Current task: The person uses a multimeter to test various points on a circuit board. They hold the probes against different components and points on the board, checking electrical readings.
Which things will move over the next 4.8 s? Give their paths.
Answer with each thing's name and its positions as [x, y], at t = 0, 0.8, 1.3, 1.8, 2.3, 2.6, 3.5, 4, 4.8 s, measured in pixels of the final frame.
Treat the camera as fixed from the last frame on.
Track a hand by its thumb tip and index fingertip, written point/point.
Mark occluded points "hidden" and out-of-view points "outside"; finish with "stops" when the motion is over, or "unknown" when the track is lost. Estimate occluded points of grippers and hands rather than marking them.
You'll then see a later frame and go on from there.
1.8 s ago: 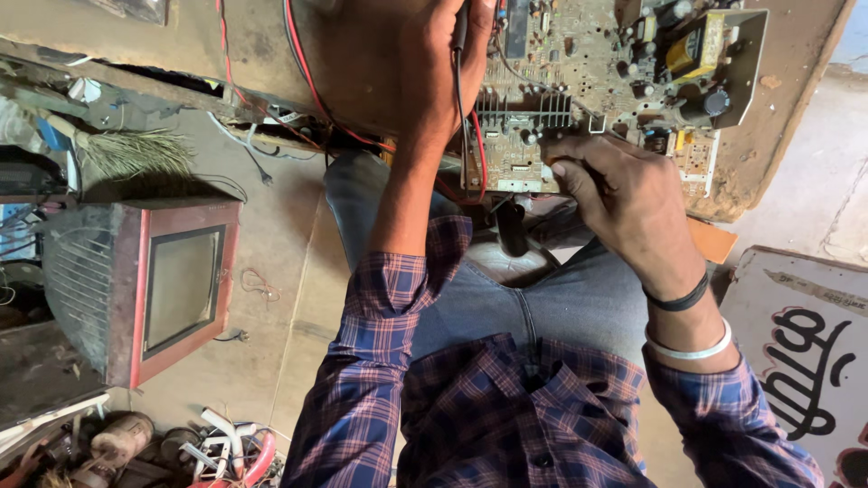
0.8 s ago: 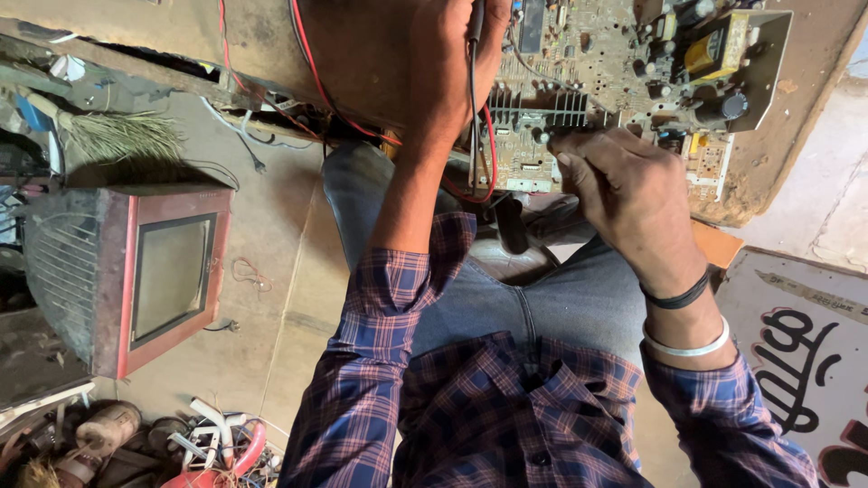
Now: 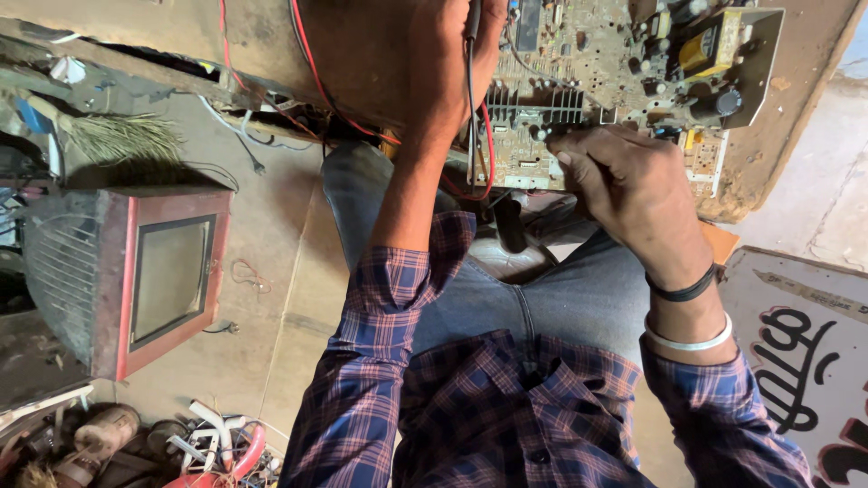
left hand: outside/[487, 7] outside outside outside outside outside outside stops

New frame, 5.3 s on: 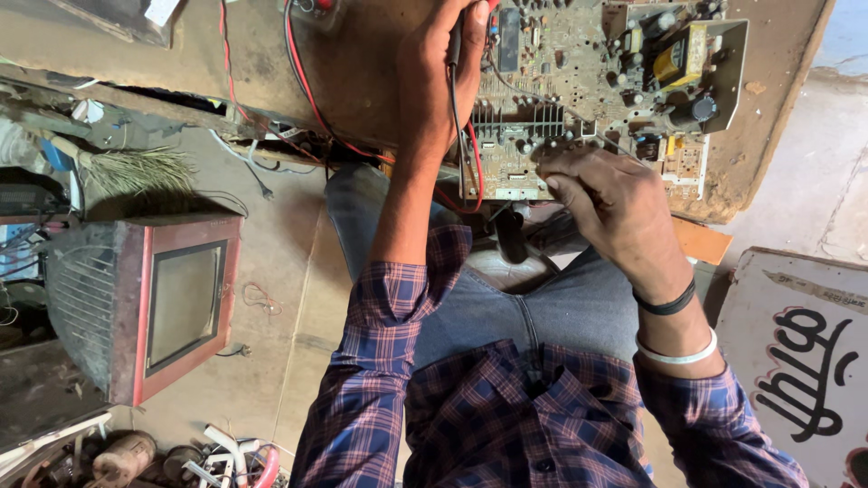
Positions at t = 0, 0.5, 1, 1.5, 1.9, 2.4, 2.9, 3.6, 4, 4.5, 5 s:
left hand: [484, 7]/outside [484, 9]/[483, 7] [484, 13]/[477, 19] [483, 18]/[476, 27] stops
right hand: [553, 182]/[558, 172] [584, 184]/[593, 172] [564, 178]/[572, 170] [560, 190]/[567, 179] [564, 183]/[578, 182] [561, 188]/[576, 184] [565, 185]/[575, 180] [559, 179]/[565, 171] [558, 165]/[565, 165] [558, 179]/[568, 174] [559, 181]/[564, 174]

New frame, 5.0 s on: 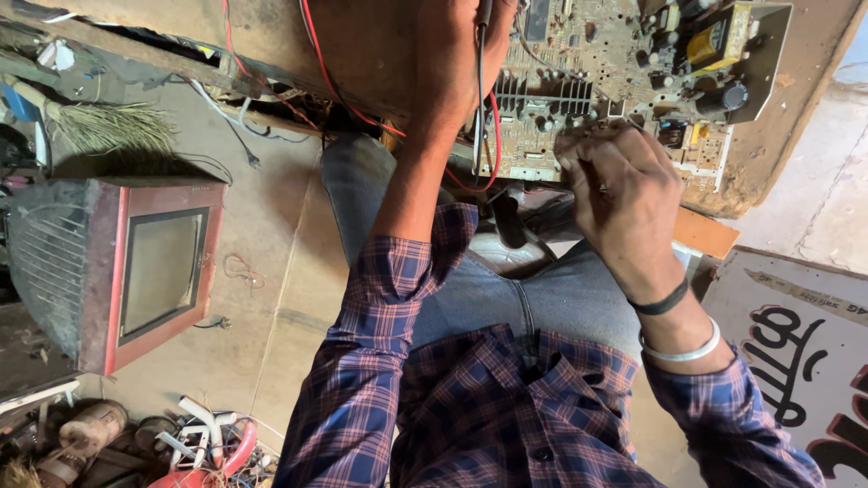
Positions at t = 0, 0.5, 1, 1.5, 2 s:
right hand: [578, 162]/[585, 155] [582, 170]/[589, 163] [582, 167]/[590, 170] [581, 167]/[586, 159] [571, 149]/[578, 138]

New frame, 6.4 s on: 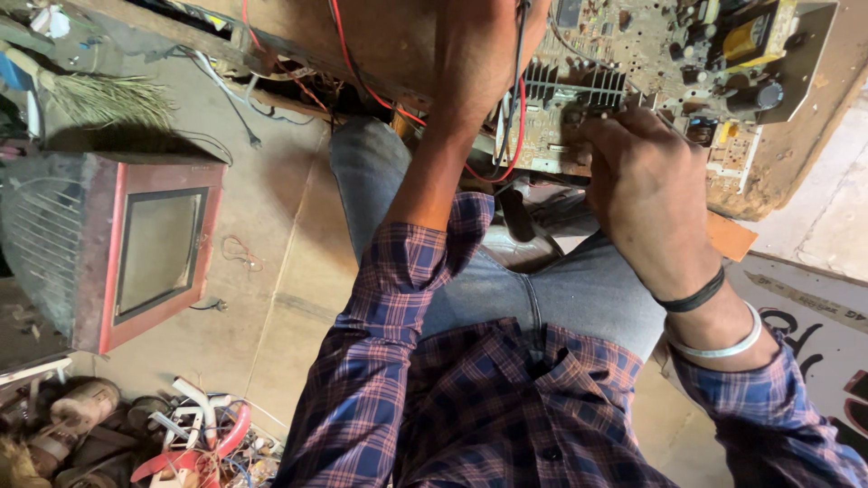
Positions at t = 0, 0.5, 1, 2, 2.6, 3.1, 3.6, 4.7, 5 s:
small orange-handled tool: hidden hidden hidden hidden hidden [663, 159] [655, 156] [669, 106] [676, 95]
right hand: [601, 157]/[581, 137] [592, 145]/[580, 142] [600, 152]/[585, 150] [593, 146]/[575, 135] [602, 163]/[585, 147] [679, 135]/[682, 130] [663, 130]/[663, 116] [650, 116]/[670, 98] [666, 96]/[676, 71]

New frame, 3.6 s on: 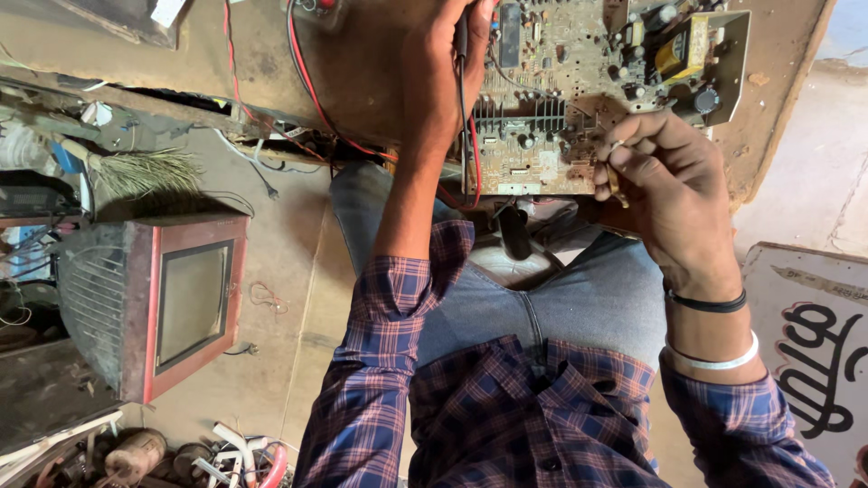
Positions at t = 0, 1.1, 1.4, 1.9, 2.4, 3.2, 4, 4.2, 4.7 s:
red and black multimeter probes: [464, 31] [475, 12] [475, 12] [473, 12] [470, 15] [465, 28] [461, 37] stops
small orange-handled tool: [614, 176] [620, 130] [624, 120] [632, 123] [605, 148] [569, 182] [556, 170] [551, 186] [588, 202]
left hand: [487, 3]/outside [487, 1]/outside [485, 3]/outside [485, 2]/outside [484, 2]/outside [484, 5]/outside [484, 10]/[481, 5] stops
right hand: [618, 152]/[615, 139] [605, 140]/[619, 122] [615, 122]/[621, 98] [654, 125]/[615, 114] [639, 114]/[616, 137] [581, 177]/[596, 168] [566, 187]/[567, 167] [560, 182]/[564, 167] [556, 171]/[557, 161]

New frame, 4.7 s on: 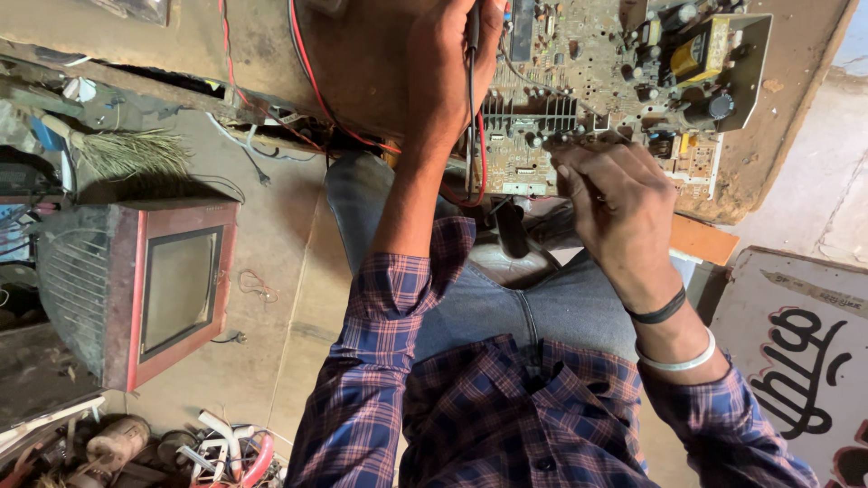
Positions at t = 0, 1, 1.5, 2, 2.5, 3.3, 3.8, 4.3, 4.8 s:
red and black multimeter probes: [473, 26] [484, 2] stops
small orange-handled tool: [599, 201] [569, 164] [570, 166] hidden hidden [563, 154] [565, 156] [558, 156] [555, 165]
right hand: [567, 168]/[569, 157] [576, 174]/[584, 159] [582, 165]/[589, 165] [582, 161]/[585, 161] [578, 159]/[588, 168] [576, 164]/[580, 164] [578, 163]/[581, 163] [570, 165]/[574, 163] [562, 165]/[568, 161]

